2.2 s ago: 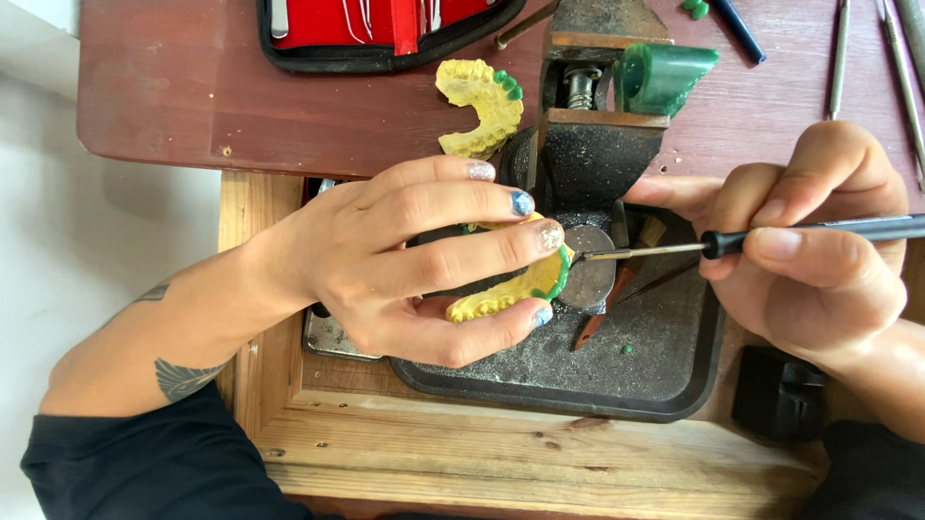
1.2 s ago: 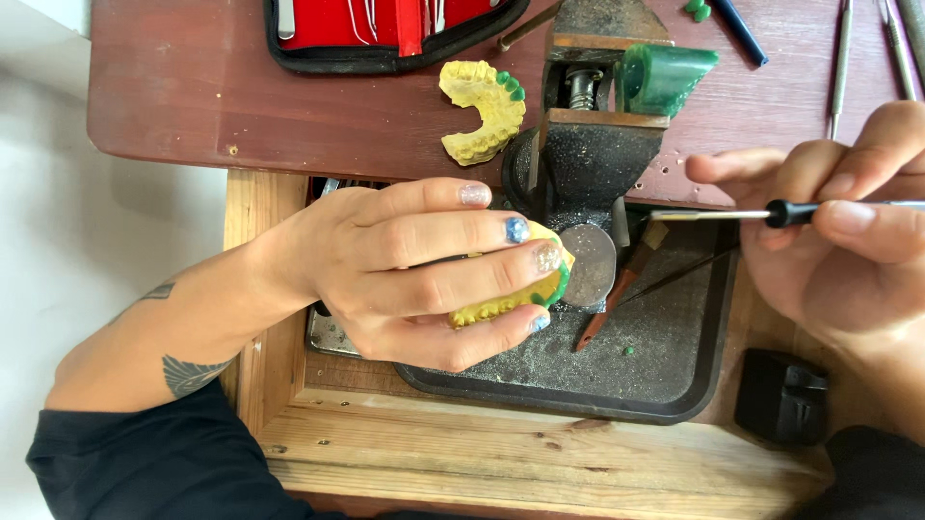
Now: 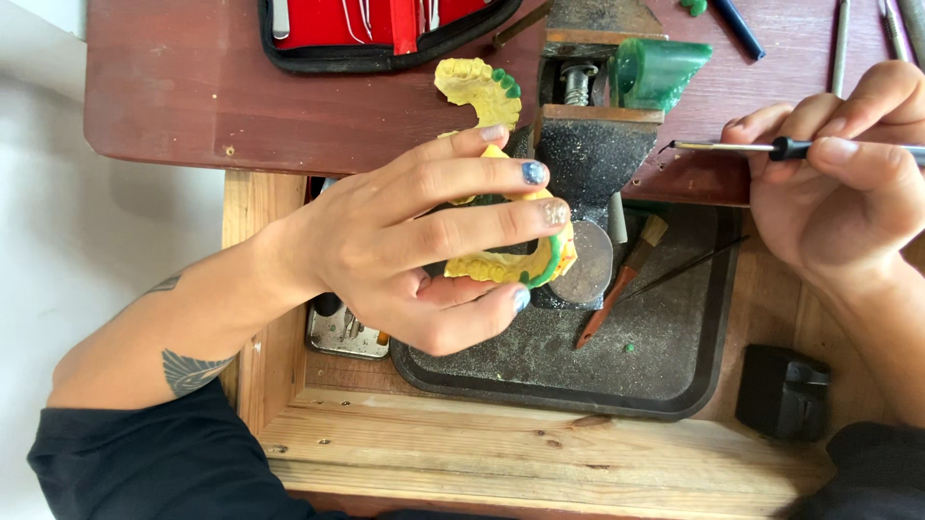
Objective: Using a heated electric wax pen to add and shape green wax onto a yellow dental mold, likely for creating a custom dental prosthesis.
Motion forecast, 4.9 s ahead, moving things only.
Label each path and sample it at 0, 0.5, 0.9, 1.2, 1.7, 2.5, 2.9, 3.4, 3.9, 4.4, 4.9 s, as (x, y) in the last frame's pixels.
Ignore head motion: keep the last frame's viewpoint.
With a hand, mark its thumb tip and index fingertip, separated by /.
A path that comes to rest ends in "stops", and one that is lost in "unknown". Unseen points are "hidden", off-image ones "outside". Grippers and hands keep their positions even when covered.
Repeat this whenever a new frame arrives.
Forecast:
yellow dental mold with green wax band: (532, 263) (474, 293) (475, 291) (464, 289) (444, 270) (432, 236) (471, 227) (480, 227) (481, 231) (489, 245) (494, 243)
electric wax pen with dark handle: (818, 150) (816, 150) (814, 150) (811, 149) (810, 150) (832, 133) (822, 120) stops
left hand: (511, 270)/(518, 263) (402, 312)/(464, 245) (402, 306)/(465, 233) (415, 299)/(457, 242) (357, 320)/(405, 263) (443, 255)/(445, 203) (486, 274)/(507, 218) (490, 271)/(516, 201) (491, 271)/(514, 201) (498, 286)/(525, 233) (493, 263)/(531, 235)
right hand: (828, 150)/(842, 135) (824, 153)/(840, 135) (818, 156)/(832, 139) (814, 156)/(832, 138) (816, 156)/(833, 137) (836, 136)/(850, 124) (822, 121)/(846, 114) stops

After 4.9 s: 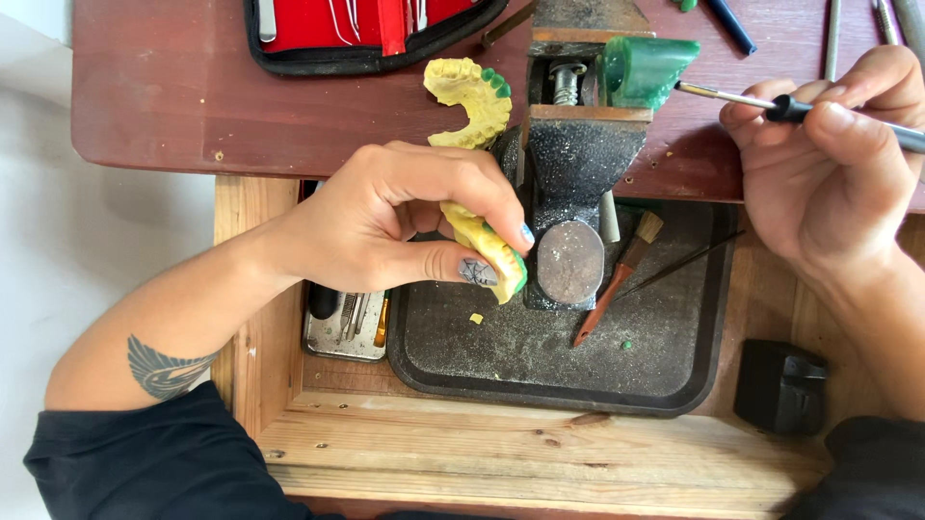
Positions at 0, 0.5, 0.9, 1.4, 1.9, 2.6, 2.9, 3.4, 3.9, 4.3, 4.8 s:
electric wax pen with dark handle: (812, 114) (815, 115) (827, 183) (731, 255) (719, 261) (715, 259) (717, 257) (716, 255) stops
left hand: (485, 268)/(522, 239) (484, 270)/(520, 244) (482, 273)/(515, 250) (455, 280)/(509, 245) (463, 278)/(513, 240) stops
right hand: (812, 115)/(842, 110) (812, 115)/(843, 110) (841, 161)/(852, 158) (728, 247)/(744, 241) (710, 262)/(725, 249) (702, 257)/(723, 245) (701, 258)/(722, 243) (705, 255)/(722, 243) stops

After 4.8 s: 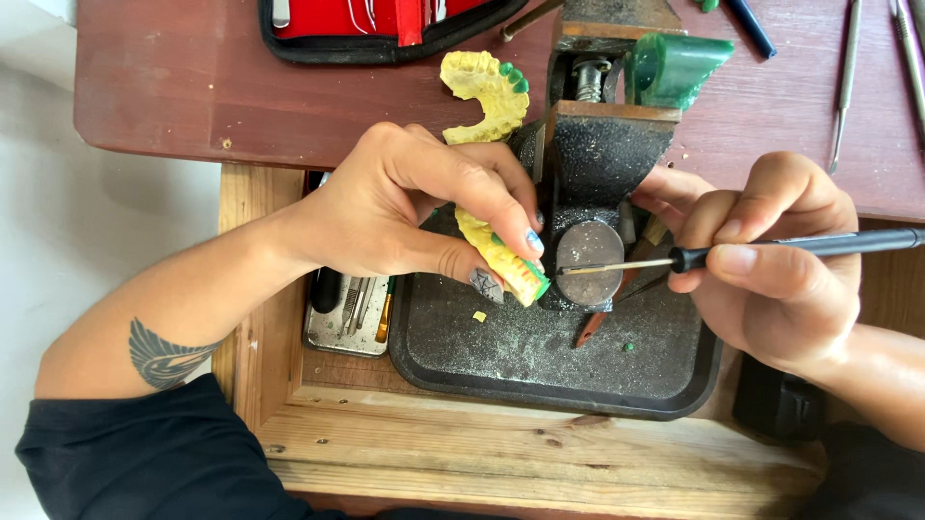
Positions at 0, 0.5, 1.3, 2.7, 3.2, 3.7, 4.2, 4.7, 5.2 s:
electric wax pen with dark handle: (741, 253) (860, 146) (860, 123) (848, 114) (846, 116) (760, 281) (738, 279) stops
left hand: (481, 281)/(528, 244) (502, 271)/(532, 212) (477, 275)/(512, 224) (498, 284)/(524, 226) (502, 287)/(530, 240) (501, 294)/(523, 242) stops
right hand: (730, 253)/(747, 242) (873, 141)/(880, 136) (864, 112)/(880, 117) (845, 105)/(876, 110) (849, 108)/(879, 110) (765, 286)/(785, 261) (729, 278)/(758, 263) (730, 276)/(756, 261) (726, 275)/(754, 257)

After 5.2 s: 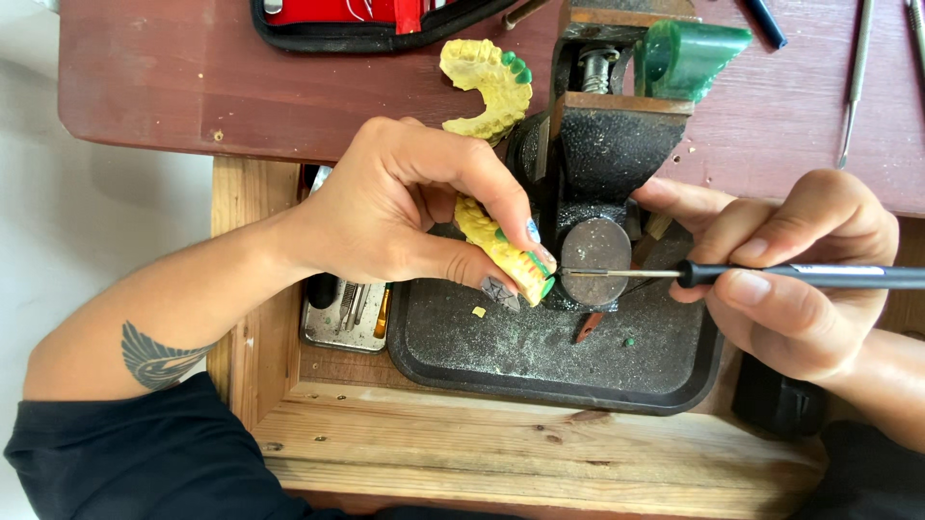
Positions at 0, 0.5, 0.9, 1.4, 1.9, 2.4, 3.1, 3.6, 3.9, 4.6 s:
yellow dental mold with green wax band: (506, 251) (505, 251) (506, 251) (505, 252) (505, 253) (503, 253) (524, 262) (538, 241) (538, 262) (515, 300)
electric wax pen with dark handle: (746, 274) (747, 273) (751, 266) (743, 261) (744, 261) (744, 261) (861, 190) (868, 136) stops
left hand: (500, 293)/(523, 240) (500, 294)/(523, 240) (498, 292)/(521, 240) (496, 293)/(519, 241) (499, 295)/(519, 244) (489, 291)/(519, 237) (489, 294)/(485, 266) (495, 294)/(497, 296) (491, 298)/(485, 312) (481, 324)/(440, 313)
right hand: (735, 274)/(764, 256) (736, 272)/(768, 257) (743, 268)/(770, 254) (734, 258)/(762, 246) (735, 259)/(764, 245) (734, 258)/(761, 246) (874, 195)/(889, 183) (882, 138)/(893, 128) stops

